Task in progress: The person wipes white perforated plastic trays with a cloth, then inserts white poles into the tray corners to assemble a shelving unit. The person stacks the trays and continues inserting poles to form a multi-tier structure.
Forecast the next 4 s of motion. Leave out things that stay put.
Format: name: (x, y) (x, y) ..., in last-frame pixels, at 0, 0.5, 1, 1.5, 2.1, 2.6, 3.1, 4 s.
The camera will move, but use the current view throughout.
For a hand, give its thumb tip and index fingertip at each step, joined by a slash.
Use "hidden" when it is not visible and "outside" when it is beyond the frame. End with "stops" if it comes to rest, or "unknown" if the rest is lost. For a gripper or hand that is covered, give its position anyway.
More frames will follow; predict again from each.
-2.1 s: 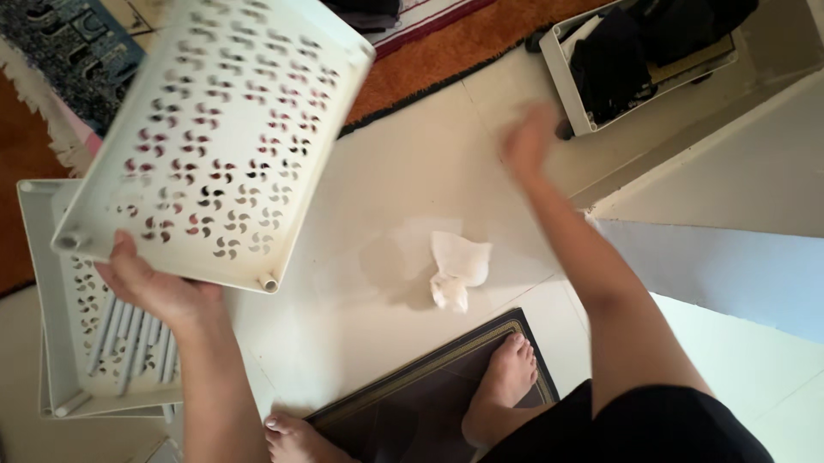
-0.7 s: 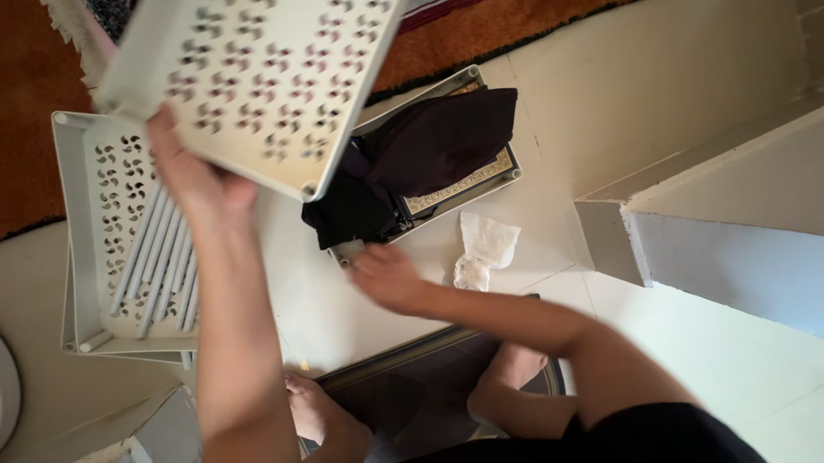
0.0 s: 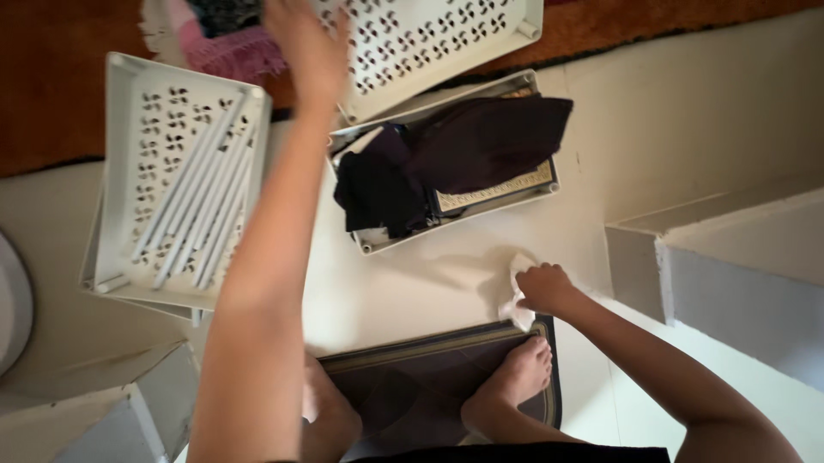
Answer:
white perforated plastic tray: (360, 23) (392, 11) stops
wheeled base tray holding dark clothes: (448, 162) (436, 165) (409, 172) (409, 172) (415, 175) (426, 173) (430, 165) (423, 180)
crumpled white wiping cloth: (520, 291) (494, 299) stops
white plastic pole: hidden hidden hidden (197, 153) (371, 72) (307, 118) (316, 116) (303, 143)
right hand: (519, 291)/(520, 277) (493, 131)/(502, 99) (598, 101)/(609, 73) (367, 139)/(357, 112) (313, 124)/(315, 116) (281, 154)/(278, 149) (276, 153)/(283, 150) (297, 108)/(290, 119)

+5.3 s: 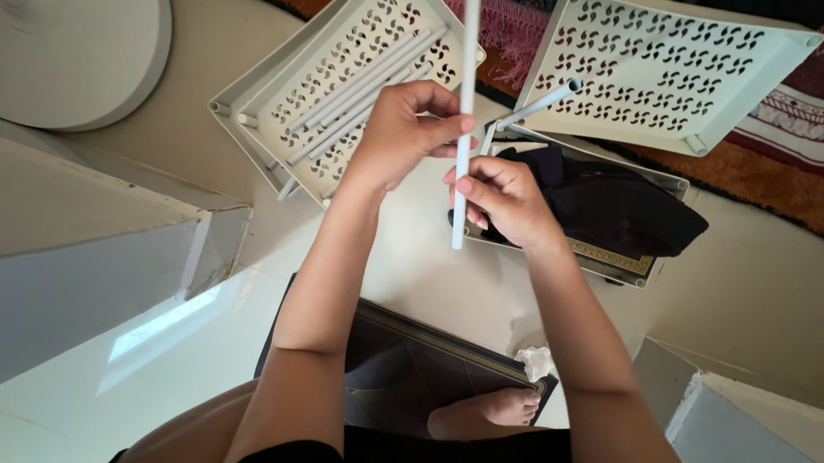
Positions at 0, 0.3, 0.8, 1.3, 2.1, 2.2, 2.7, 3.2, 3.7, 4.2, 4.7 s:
wheeled base tray holding dark clothes: (577, 206) (577, 206) (562, 193) (567, 197) stops
white plastic pole: (466, 116) (521, 176) (501, 240) (477, 251) (478, 245) (480, 249) (479, 238) stops
white plastic pole: hidden hidden hidden hidden hidden hidden hidden (367, 78) outside (769, 198) (752, 187)
left hand: (469, 121)/(462, 114) (458, 161)/(444, 163) (484, 194)/(472, 184) (487, 189)/(468, 190) (485, 186)/(467, 187) (485, 186)/(468, 188) (388, 114)/(389, 99) (365, 95)/(363, 80) (756, 244)/outside (611, 285)/(680, 225) (598, 287)/(684, 225)
right hand: (460, 183)/(448, 181) (468, 208)/(475, 197) (466, 236)/(467, 226) (459, 242)/(462, 235) (468, 236)/(472, 252) (479, 235)/(479, 254) (517, 256)/(512, 207) (602, 177)/(605, 165) outside outside/(803, 202) (816, 162)/(786, 191)

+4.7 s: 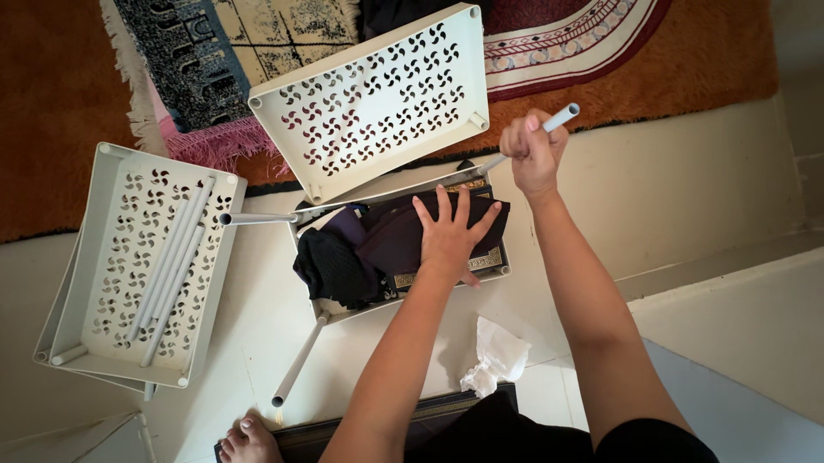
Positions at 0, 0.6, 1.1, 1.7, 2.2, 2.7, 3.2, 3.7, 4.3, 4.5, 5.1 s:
white plastic pole: (528, 141) (516, 152) (516, 152) (514, 149) (525, 141) (515, 125) stops
white plastic pole: hidden hidden hidden hidden hidden hidden (233, 250) (399, 93) (579, 250) (567, 252) (547, 256)
left hand: (474, 289)/(500, 202) (475, 289)/(498, 203) (473, 286)/(496, 201) (475, 280)/(498, 198) (473, 282)/(493, 202) (477, 247)/(461, 202) (269, 421)/(261, 418) (463, 271)/(452, 216) (480, 269)/(507, 217) (480, 238)/(507, 213) (482, 239)/(506, 217)
right hand: (531, 117)/(534, 145) (517, 134)/(515, 148) (569, 114)/(541, 142) (547, 112)/(537, 140) (577, 108)/(535, 129) (340, 202)/(331, 183) (213, 257)/(212, 257) (263, 201)/(259, 190) (529, 246)/(535, 243) (520, 249)/(525, 245) (511, 247)/(519, 247)

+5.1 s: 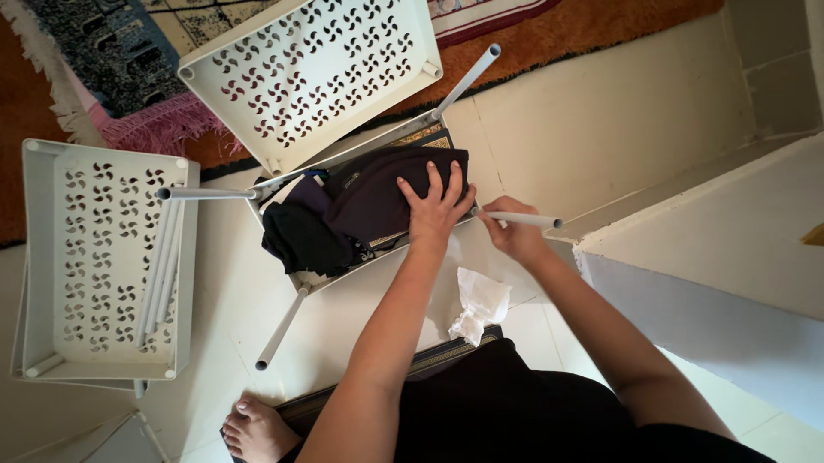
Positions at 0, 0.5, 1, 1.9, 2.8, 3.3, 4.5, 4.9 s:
white perforated plastic tray: (314, 72) (314, 72) (314, 72) (314, 72) (314, 72) (314, 72) outside outside
white plastic pole: (206, 194) (206, 194) (206, 194) (206, 194) (235, 182) (263, 177) stops
white plastic pole: (466, 81) (466, 81) (466, 81) (475, 115) (471, 89) stops
left hand: (451, 208)/(472, 183) (453, 203)/(473, 181) (449, 209)/(472, 185) (442, 228)/(471, 184) (281, 170)/(274, 161) (277, 172)/(273, 167) outside outside/(112, 72)
right hand: (480, 213)/(488, 212) (494, 226)/(502, 221) (552, 216)/(528, 236) (499, 72)/(488, 106) (178, 144)/(209, 171) (251, 245)/(232, 225) (550, 12)/outside outside

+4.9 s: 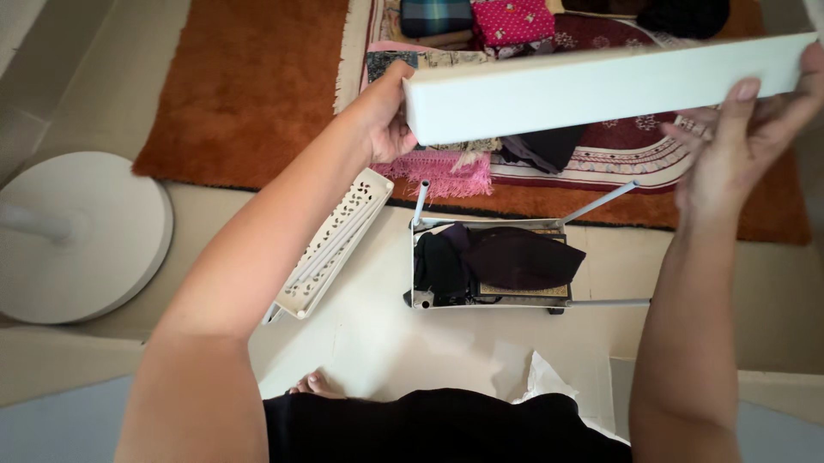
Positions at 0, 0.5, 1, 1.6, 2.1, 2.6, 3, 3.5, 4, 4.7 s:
white perforated plastic tray: (612, 87) (559, 126) (580, 254) (572, 263) (574, 266) (517, 239) (529, 233) stops
left hand: (412, 62)/(438, 93) (411, 92)/(415, 75) (457, 235)/(434, 187) (450, 243)/(429, 198) (445, 239)/(425, 195) (421, 208)/(422, 174) (424, 203)/(427, 175) (418, 206)/(424, 177) (419, 208)/(424, 184) (424, 207)/(418, 177)
right hand: (746, 92)/(807, 58) (764, 117)/(750, 122) (703, 253)/(697, 240) (683, 266)/(676, 249) (696, 262)/(691, 246) (662, 225)/(641, 231) (662, 219)/(642, 232) (698, 252)/(653, 250) (686, 282)/(650, 278) (679, 281)/(646, 272)

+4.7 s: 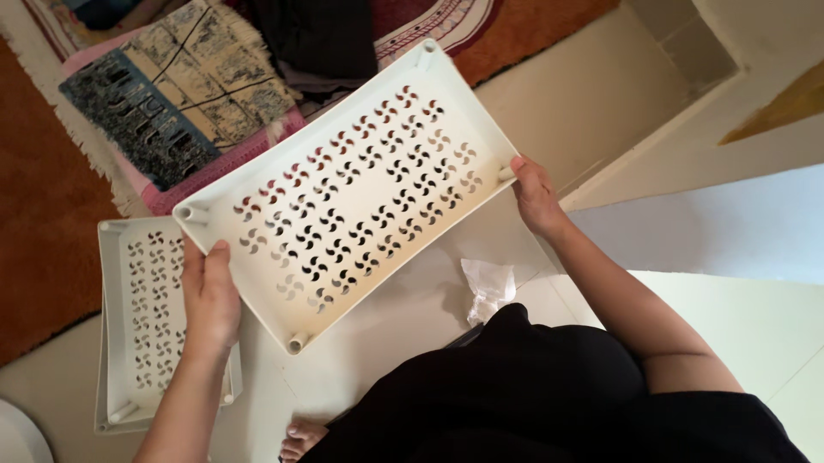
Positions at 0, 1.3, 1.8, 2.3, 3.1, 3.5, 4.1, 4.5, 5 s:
white perforated plastic tray: (350, 195) (339, 214) (275, 249) (270, 249) (253, 231) (235, 228) (265, 188) (290, 190) (281, 187)
white plastic pole: hidden hidden (177, 254) (177, 254) (195, 223) (178, 226) hidden hidden hidden
white plastic pole: (138, 449) (138, 449) (187, 400) (243, 357) (290, 314) (290, 314) hidden hidden hidden
left hand: (222, 244)/(201, 209) (220, 258)/(223, 234) (307, 324)/(309, 304) (306, 324)/(308, 313) (235, 200)/(227, 189) (225, 207)/(213, 190) (140, 146)/(118, 105) (349, 28)/(332, 54) (377, 69)/(355, 94)
right hand: (518, 158)/(491, 163) (365, 325)/(343, 306) (293, 327)/(263, 330) (295, 323)/(271, 329) (189, 183)/(185, 188) (197, 181)/(181, 188) outside (375, 87)/(364, 83) (377, 110)/(361, 111)

